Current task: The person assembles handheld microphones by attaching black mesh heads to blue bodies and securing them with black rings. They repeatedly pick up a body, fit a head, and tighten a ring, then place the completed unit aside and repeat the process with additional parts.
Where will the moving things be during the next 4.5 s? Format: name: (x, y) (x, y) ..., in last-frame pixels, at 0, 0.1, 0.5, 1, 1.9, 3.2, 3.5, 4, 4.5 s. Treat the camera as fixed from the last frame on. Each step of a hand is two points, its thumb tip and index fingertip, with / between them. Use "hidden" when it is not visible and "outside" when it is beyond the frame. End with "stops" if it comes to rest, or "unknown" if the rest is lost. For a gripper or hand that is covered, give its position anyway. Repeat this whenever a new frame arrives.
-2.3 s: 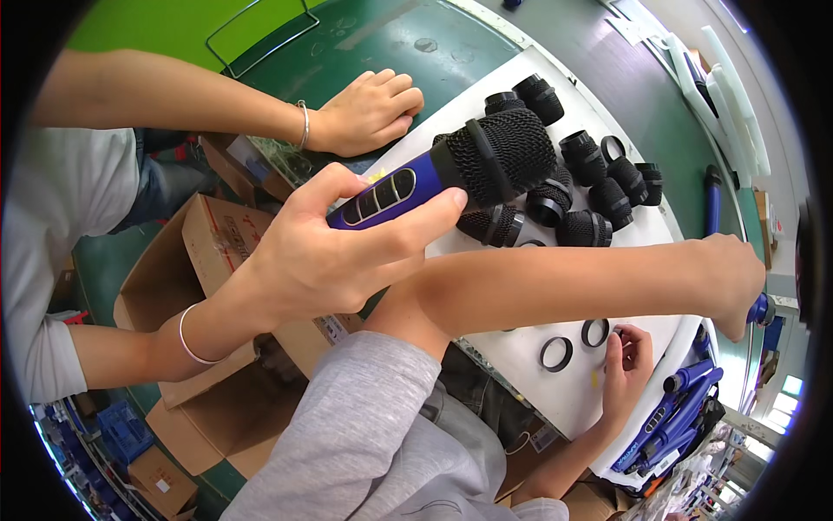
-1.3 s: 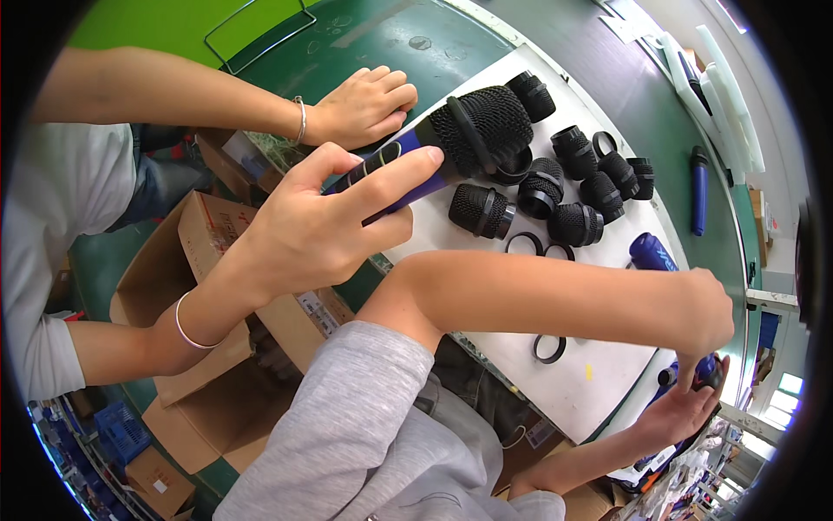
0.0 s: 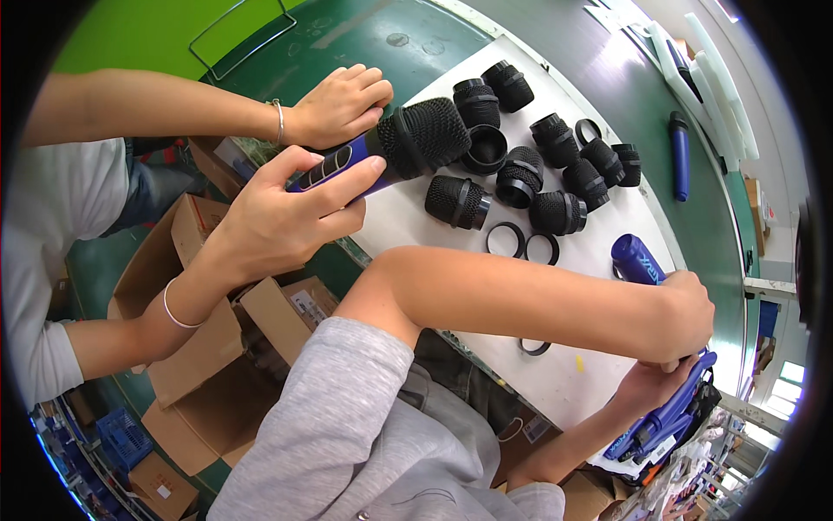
blue microphone body: (661, 297) (661, 295) (661, 294) (658, 293) (665, 290) (626, 272) (660, 226) (582, 190) (593, 258)
black mesh microphone head: (584, 185) (584, 185) (584, 185) (584, 185) (584, 185) (584, 185) (604, 204) (633, 235) (657, 264)
left hand: (657, 359)/(663, 339) (656, 359)/(663, 339) (652, 363)/(663, 340) (649, 369)/(661, 352) (653, 349)/(665, 336) (646, 337)/(654, 298) (674, 280)/(673, 227) (648, 162)/(615, 189) (648, 273)/(619, 261)
right hand: (689, 369)/(688, 343) (690, 363)/(692, 334) (692, 357)/(689, 331) (685, 360)/(682, 338) (683, 355)/(682, 330) (661, 403)/(667, 396) (607, 337)/(625, 318) (589, 191)/(599, 172) (658, 267)/(668, 254)

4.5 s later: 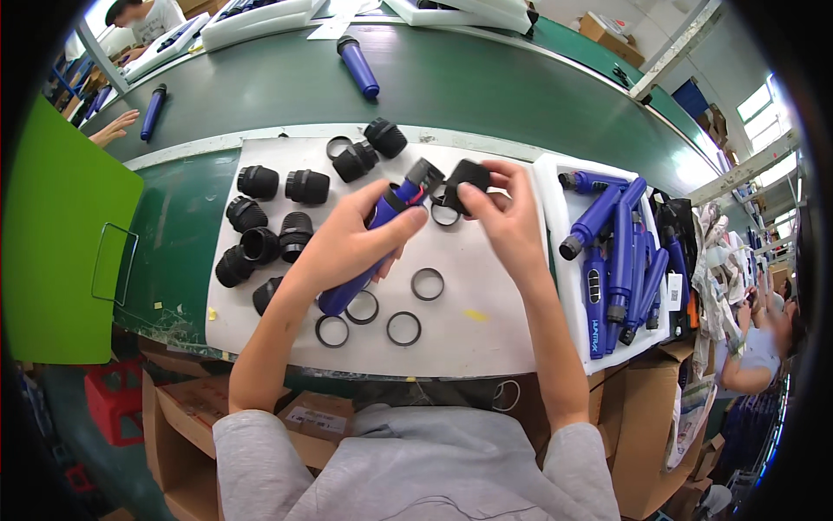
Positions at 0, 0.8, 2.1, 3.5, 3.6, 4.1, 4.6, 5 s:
blue microphone body: (371, 247) (384, 264) (388, 267) stops
black mesh microphone head: (466, 186) (461, 221) (452, 233) (452, 233) (452, 233) (449, 236) (450, 234) (455, 245)
left hand: (426, 214)/(407, 224) (440, 270)/(427, 242) (446, 274)/(423, 243) (437, 272)/(422, 235) (437, 272)/(422, 235) (431, 272)/(415, 235) (439, 275)/(418, 242) (443, 284)/(423, 258)
right hand: (464, 189)/(481, 165) (470, 231)/(475, 194) (458, 236)/(462, 209) (469, 240)/(463, 205) (469, 240)/(462, 206) (462, 235)/(460, 220) (462, 224)/(460, 215) (463, 244)/(458, 222)

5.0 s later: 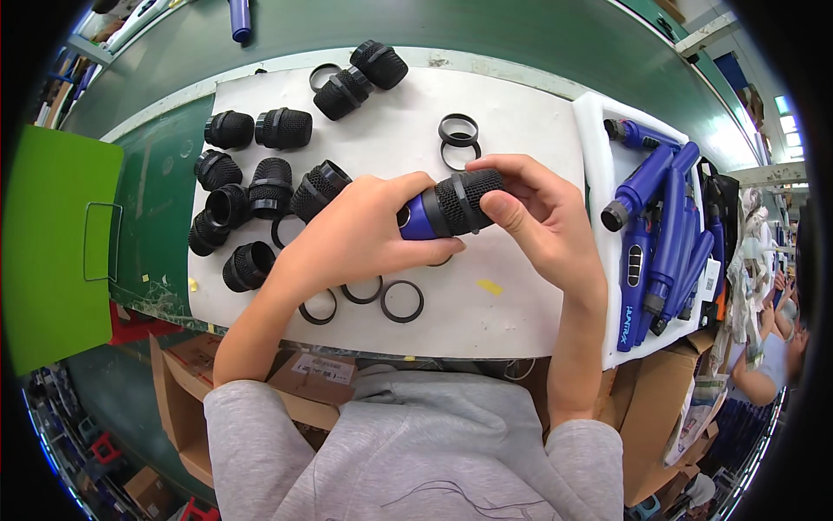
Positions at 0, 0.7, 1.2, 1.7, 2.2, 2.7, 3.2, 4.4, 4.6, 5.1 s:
left hand: (450, 249)/(427, 213) (457, 255)/(443, 225) (453, 255)/(430, 226) (454, 246)/(435, 206) (450, 245)/(430, 204) (450, 242)/(430, 193) (445, 237)/(422, 192) (444, 240)/(428, 195) (440, 241)/(424, 196) (452, 243)/(433, 198)

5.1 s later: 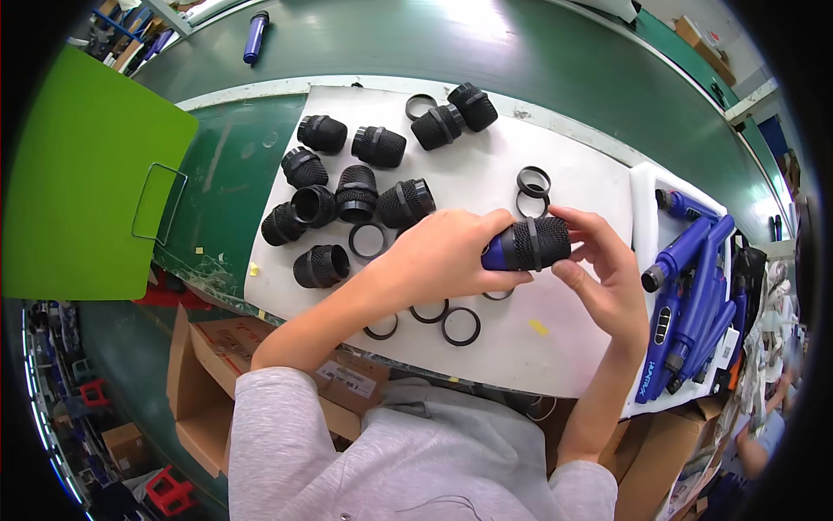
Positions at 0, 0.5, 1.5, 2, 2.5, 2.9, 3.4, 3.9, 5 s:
blue microphone body: (462, 257) (451, 253) (457, 263) (471, 305) (479, 276) (499, 289) (497, 282) (507, 260) (511, 275)
black mesh microphone head: (536, 244) (527, 244) (536, 248) (551, 282) (550, 237) (590, 230) (596, 233) (581, 215) (610, 228)
left hand: (515, 282)/(505, 238) (504, 278)/(493, 239) (510, 289)/(503, 248) (515, 343)/(521, 321) (533, 297)/(520, 274) (533, 312)/(515, 309) (520, 298)/(526, 295) (523, 291)/(519, 272) (528, 311)/(526, 291)
right hand: (552, 261)/(556, 213) (541, 249)/(549, 233) (540, 266)/(548, 210) (567, 338)/(523, 218) (569, 272)/(532, 198) (622, 264)/(569, 190) (628, 274)/(574, 186) (603, 244)/(568, 184) (644, 268)/(593, 183)

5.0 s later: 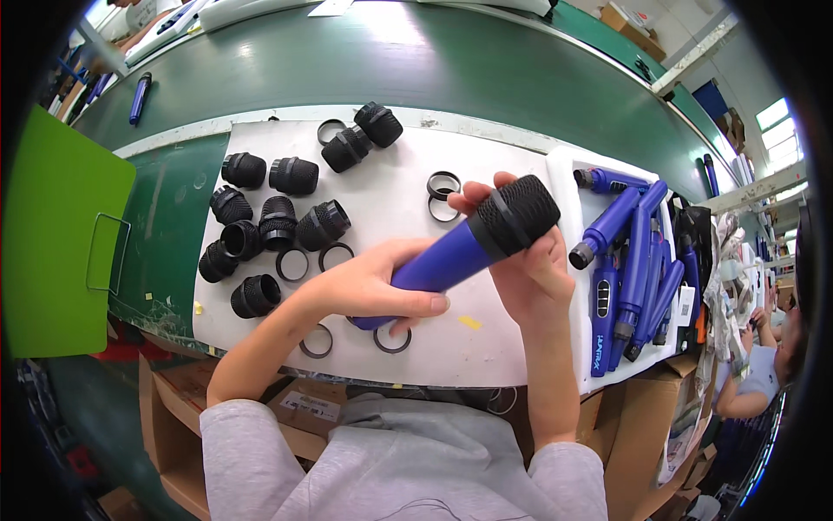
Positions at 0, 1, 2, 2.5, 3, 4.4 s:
blue microphone body: (423, 276) (421, 270) (407, 285) (427, 270) (426, 264) (432, 272)
black mesh microphone head: (515, 215) (499, 229) (500, 237) (499, 226) (483, 223) (494, 207)
left hand: (447, 308)/(447, 290) (445, 304)/(439, 285) (428, 321)/(423, 311) (440, 312)/(435, 291) (442, 298)/(433, 277) (451, 289)/(446, 268)
right hand: (552, 245)/(493, 175) (526, 267)/(478, 187) (533, 274)/(478, 193) (525, 264)/(480, 188) (514, 262)/(475, 188) (532, 222)/(476, 170)

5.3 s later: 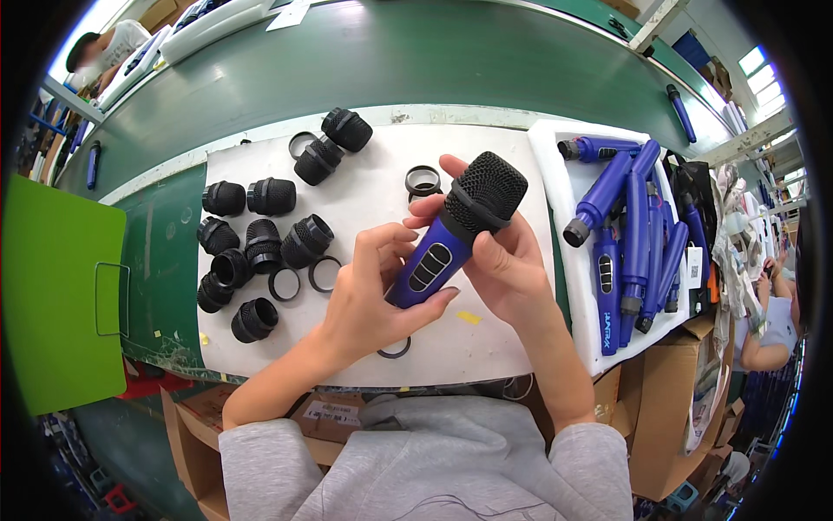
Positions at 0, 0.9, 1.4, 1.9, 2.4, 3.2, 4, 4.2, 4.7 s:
blue microphone body: (427, 270) (444, 278) (414, 258) (448, 90) (452, 69) (451, 76) stops
black mesh microphone head: (485, 194) (498, 188) (444, 155) (460, 45) (458, 29) stops
blue microphone body: (599, 195) (599, 195) (599, 195) (599, 195) (599, 195) (614, 197) (614, 218) (520, 154) (73, 188)
left hand: (446, 291)/(408, 234) (457, 305)/(442, 277) (408, 239)/(426, 262) (409, 224)/(401, 247) (414, 229)/(405, 248) (438, 149)/(436, 125) (499, 198)/(487, 125) (521, 259)/(502, 103) unknown
right hand: (498, 231)/(448, 162) (543, 224)/(444, 156) (453, 209)/(421, 194) (426, 74)/(454, 74) (453, 77)/(460, 67) (586, 213)/(581, 185) (591, 213)/(602, 174) (574, 224)/(617, 42) (393, 171)/(406, 119)

